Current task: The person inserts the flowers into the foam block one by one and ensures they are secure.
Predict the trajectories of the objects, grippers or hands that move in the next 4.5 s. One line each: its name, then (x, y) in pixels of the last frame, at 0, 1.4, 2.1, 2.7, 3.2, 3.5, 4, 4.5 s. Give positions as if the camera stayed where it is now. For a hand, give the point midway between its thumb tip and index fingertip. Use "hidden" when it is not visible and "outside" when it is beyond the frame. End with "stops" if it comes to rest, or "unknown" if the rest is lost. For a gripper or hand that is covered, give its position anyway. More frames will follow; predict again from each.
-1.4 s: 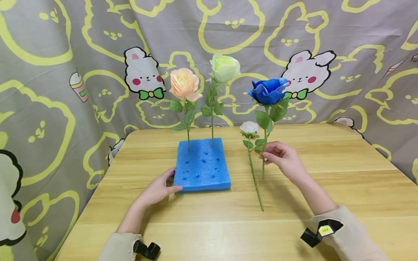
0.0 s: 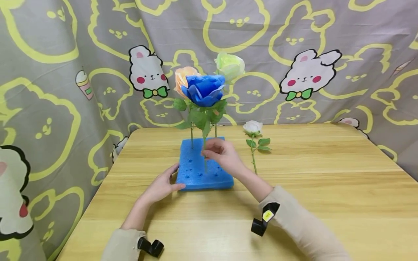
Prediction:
blue artificial rose: (205, 127) (189, 131) (186, 134) stops
right hand: (204, 151) (187, 153) (186, 158) (186, 159) (186, 159) (189, 160) (203, 156) (230, 151)

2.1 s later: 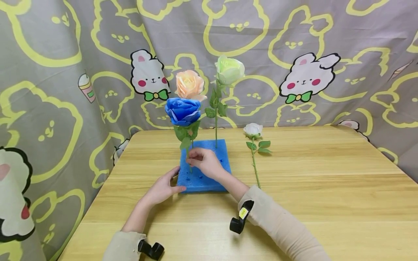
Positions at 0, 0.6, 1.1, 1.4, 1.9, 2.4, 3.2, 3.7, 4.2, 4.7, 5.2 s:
right hand: (186, 160) (187, 161) (187, 161) (190, 162) (204, 158) (231, 153) (257, 157) (256, 162) (257, 164) (262, 163) (261, 160)

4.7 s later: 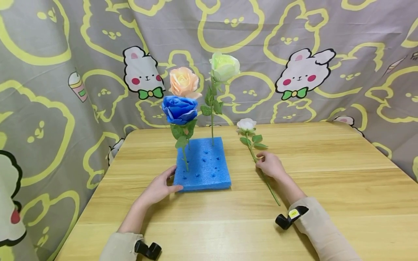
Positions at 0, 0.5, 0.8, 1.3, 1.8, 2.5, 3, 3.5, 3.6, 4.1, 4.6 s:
white artificial rose: (253, 152) (253, 150) (253, 144) (259, 128) (263, 116) (255, 102) (235, 106) (227, 110) (225, 111) (222, 112) (217, 114)
right hand: (259, 160) (258, 158) (257, 157) (258, 148) (258, 143) (246, 137) (230, 141) (225, 144) (224, 145) (223, 146) (220, 148)

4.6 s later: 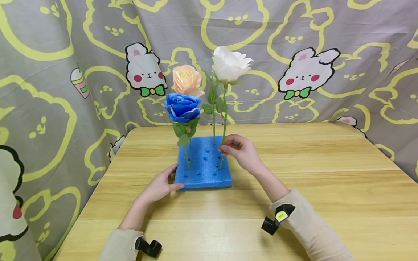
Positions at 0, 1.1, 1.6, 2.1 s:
white artificial rose: (225, 112) (223, 117) (221, 121) (221, 121)

